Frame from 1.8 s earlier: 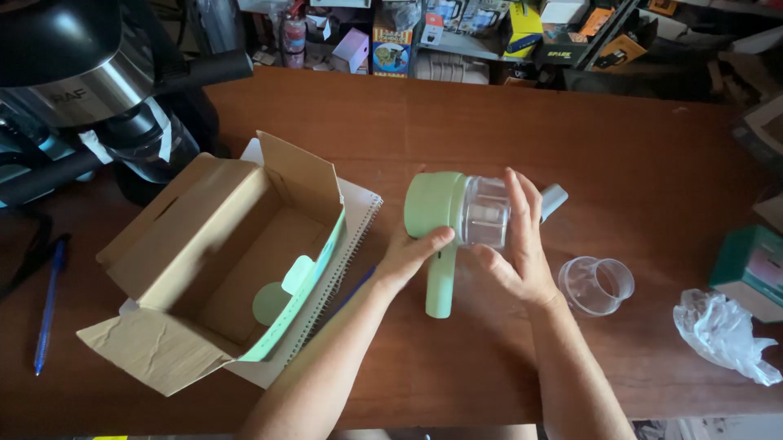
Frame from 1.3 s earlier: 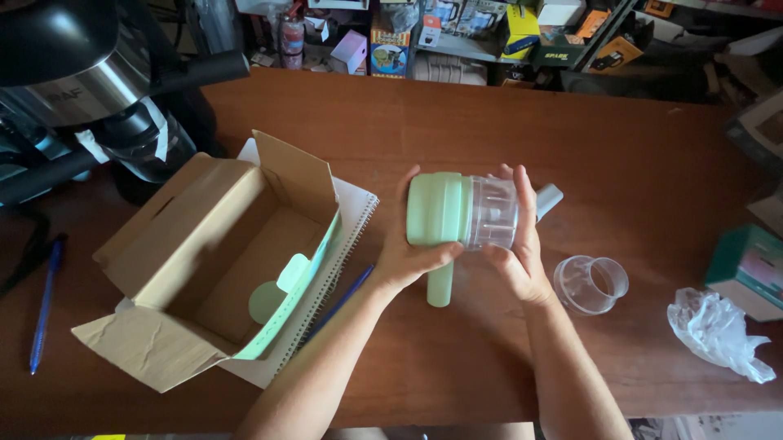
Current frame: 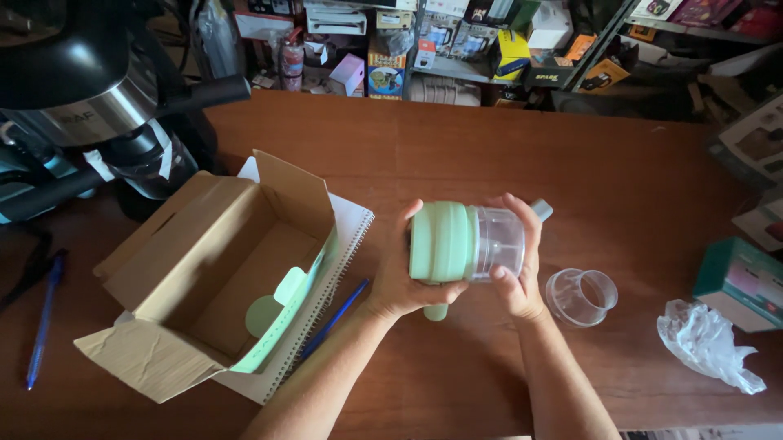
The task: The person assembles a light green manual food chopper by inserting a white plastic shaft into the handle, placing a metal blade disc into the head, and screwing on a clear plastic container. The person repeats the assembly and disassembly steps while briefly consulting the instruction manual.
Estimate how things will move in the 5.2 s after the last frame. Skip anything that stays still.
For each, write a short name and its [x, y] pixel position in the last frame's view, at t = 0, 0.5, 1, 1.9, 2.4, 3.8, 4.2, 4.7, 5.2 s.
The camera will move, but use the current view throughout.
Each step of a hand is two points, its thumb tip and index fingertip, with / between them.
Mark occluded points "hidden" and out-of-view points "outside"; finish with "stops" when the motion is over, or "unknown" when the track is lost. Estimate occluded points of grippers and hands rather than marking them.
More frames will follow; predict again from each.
light green chopper body with handle: [442, 243] [437, 243] [430, 237] [424, 235] [410, 226] [435, 241] [440, 244] [443, 245] [450, 347]
clear plastic chopper container: [499, 243] [493, 244] [484, 235] [487, 243] [519, 223] [487, 245] [491, 247] [500, 249] [520, 348]
round metal blade disc: hidden hidden hidden [453, 239] [422, 249] stops
left hand: [461, 291]/[411, 203] [465, 285]/[415, 194] [446, 252]/[405, 198] [445, 247]/[404, 188] [421, 228]/[392, 197] [444, 276]/[414, 193] [447, 283]/[414, 197] [445, 293]/[406, 206] [449, 404]/[433, 322]
right hand: [495, 273]/[512, 194] [483, 277]/[506, 196] [479, 249]/[499, 184] [468, 269]/[481, 208] [510, 241]/[541, 177] [464, 281]/[493, 199] [470, 279]/[495, 199] [476, 308]/[502, 206] [505, 405]/[519, 315]

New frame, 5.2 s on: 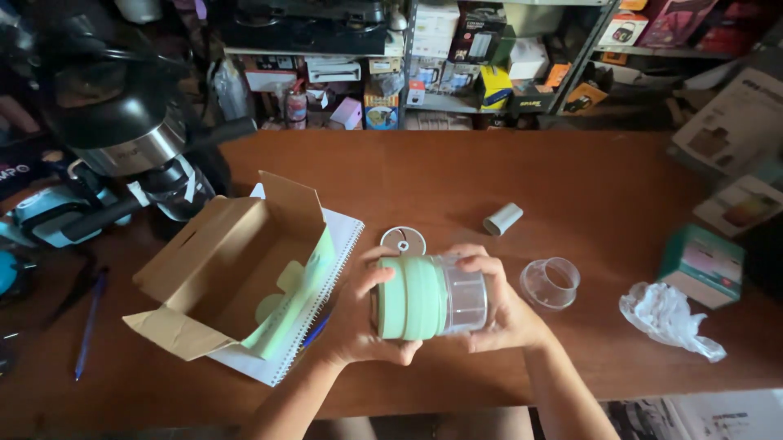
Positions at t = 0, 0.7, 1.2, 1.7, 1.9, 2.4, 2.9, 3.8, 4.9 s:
light green chopper body with handle: [410, 297] [424, 334] [422, 327] [426, 340] [424, 339] [421, 336] [416, 333] [421, 342] [438, 372]
clear plastic chopper container: [465, 295] [485, 341] [478, 327] [474, 333] [472, 332] [471, 335] [475, 331] [485, 335] [505, 350]
left hand: [415, 346]/[393, 274] [434, 325]/[388, 279] [416, 303]/[431, 302] [399, 285]/[445, 341] [397, 282]/[442, 343] [394, 292]/[438, 343] [408, 308]/[423, 309] [430, 352]/[399, 282] [460, 432]/[414, 350]
right hand: [458, 342]/[461, 267] [512, 375]/[473, 272] [489, 340]/[465, 265] [490, 364]/[462, 265] [485, 357]/[456, 258] [480, 365]/[452, 263] [477, 364]/[465, 273] [472, 388]/[483, 289] [499, 408]/[491, 279]

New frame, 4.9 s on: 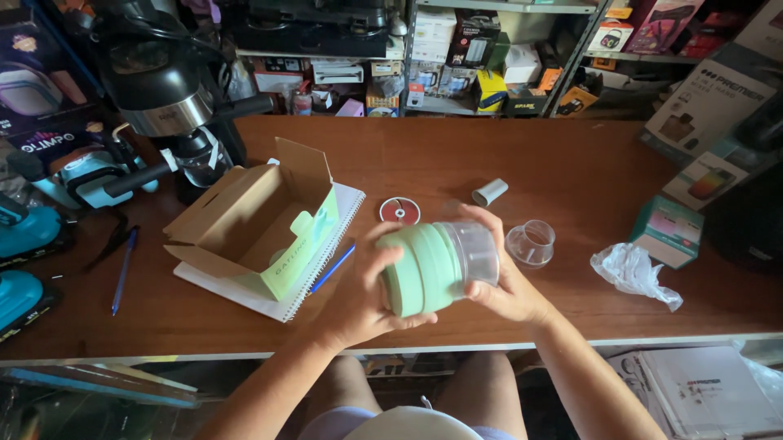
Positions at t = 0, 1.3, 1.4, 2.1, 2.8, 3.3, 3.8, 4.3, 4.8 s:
light green chopper body with handle: [420, 269] [417, 298] [417, 298] [415, 295] [417, 305] [419, 315] [422, 328] [417, 308] [416, 320]
clear plastic chopper container: [473, 255] [471, 287] [473, 286] [482, 290] [477, 301] [479, 312] [482, 333] [471, 333] [473, 344]
left hand: [437, 320]/[400, 247] [415, 335]/[416, 298] [415, 336]/[417, 297] [424, 348]/[406, 291] [423, 364]/[408, 278] [422, 372]/[417, 301] [433, 394]/[419, 293] [436, 380]/[417, 290] [426, 395]/[417, 310]
right hand: [467, 295]/[464, 205] [460, 330]/[458, 256] [461, 327]/[460, 252] [482, 326]/[480, 246] [463, 359]/[476, 274] [462, 370]/[470, 292] [480, 349]/[470, 296] [461, 374]/[476, 322] [460, 374]/[470, 385]

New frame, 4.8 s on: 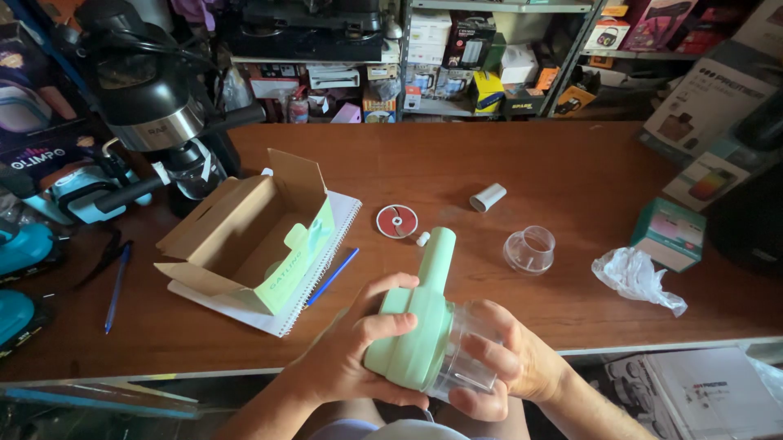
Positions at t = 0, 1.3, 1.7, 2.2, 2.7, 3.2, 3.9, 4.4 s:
light green chopper body with handle: [411, 332] [403, 320] [399, 319] [406, 327] [412, 312] [404, 304] stops
clear plastic chopper container: [471, 354] [460, 339] [464, 332] [467, 340] [471, 308] [464, 299] [457, 293] [465, 299]
left hand: [422, 410]/[411, 323] [421, 388]/[404, 288] [416, 390]/[398, 287] [427, 402]/[405, 304] [421, 358]/[400, 265] [408, 317]/[393, 268] [412, 315]/[396, 269] [422, 345]/[399, 264]
right hand: [458, 385]/[468, 398] [450, 339]/[449, 360] [455, 339]/[465, 331] [441, 370]/[462, 332] [470, 330]/[464, 257] [477, 316]/[458, 261] [475, 298]/[455, 255] [464, 323]/[467, 258]

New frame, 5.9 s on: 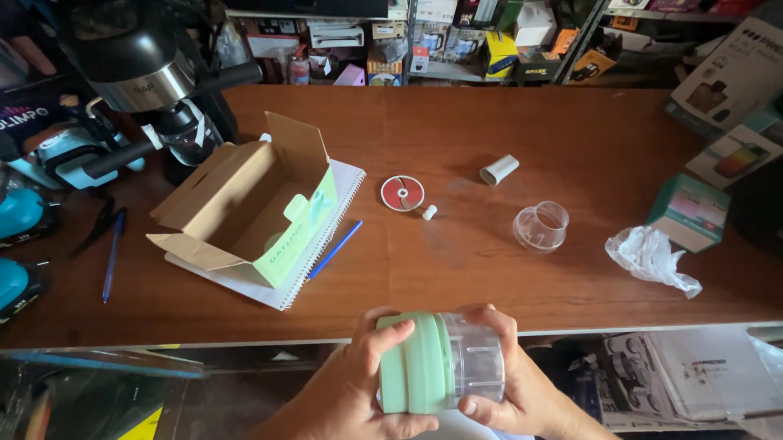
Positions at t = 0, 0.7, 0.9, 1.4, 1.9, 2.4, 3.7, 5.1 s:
light green chopper body with handle: [415, 362] [418, 353] [419, 352] [423, 342] [414, 337] [412, 349] [409, 335] [415, 382]
clear plastic chopper container: [476, 359] [480, 350] [482, 352] [485, 340] [473, 359] [475, 372] [475, 347] [485, 385]
left hand: [430, 426]/[406, 323] [435, 423]/[407, 314] [436, 421]/[409, 317] [420, 389]/[421, 346] [413, 359]/[411, 267] [414, 409]/[417, 291] [423, 399]/[409, 273] outside/[414, 363]
right hand: [468, 407]/[469, 315] [463, 410]/[478, 308] [458, 411]/[478, 313] [468, 388]/[478, 291] [439, 399]/[480, 349] [456, 396]/[479, 367] [450, 400]/[480, 298] [482, 415]/[481, 382]

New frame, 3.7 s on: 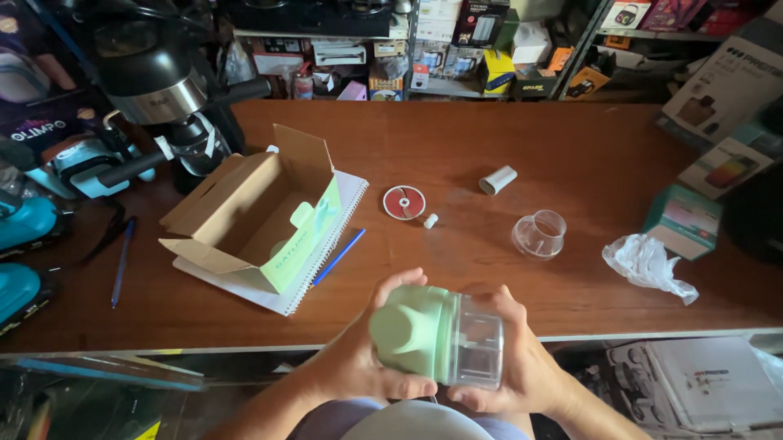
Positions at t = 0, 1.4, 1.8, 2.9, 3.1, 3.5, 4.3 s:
light green chopper body with handle: [414, 332] [419, 377] [424, 331] [419, 289] [425, 297] [423, 307] [399, 271]
clear plastic chopper container: [477, 345] [487, 382] [479, 325] [475, 286] [482, 293] [481, 307] [473, 241]
left hand: [427, 393]/[413, 274] [411, 434]/[419, 357] [423, 371]/[414, 285] [420, 321]/[392, 248] [451, 367]/[413, 271] [424, 348]/[410, 283] [403, 289]/[377, 235]
right hand: [454, 397]/[481, 298] [484, 411]/[483, 380] [459, 384]/[477, 289] [488, 329]/[490, 239] [485, 343]/[490, 238] [488, 345]/[486, 269] [450, 254]/[476, 209]

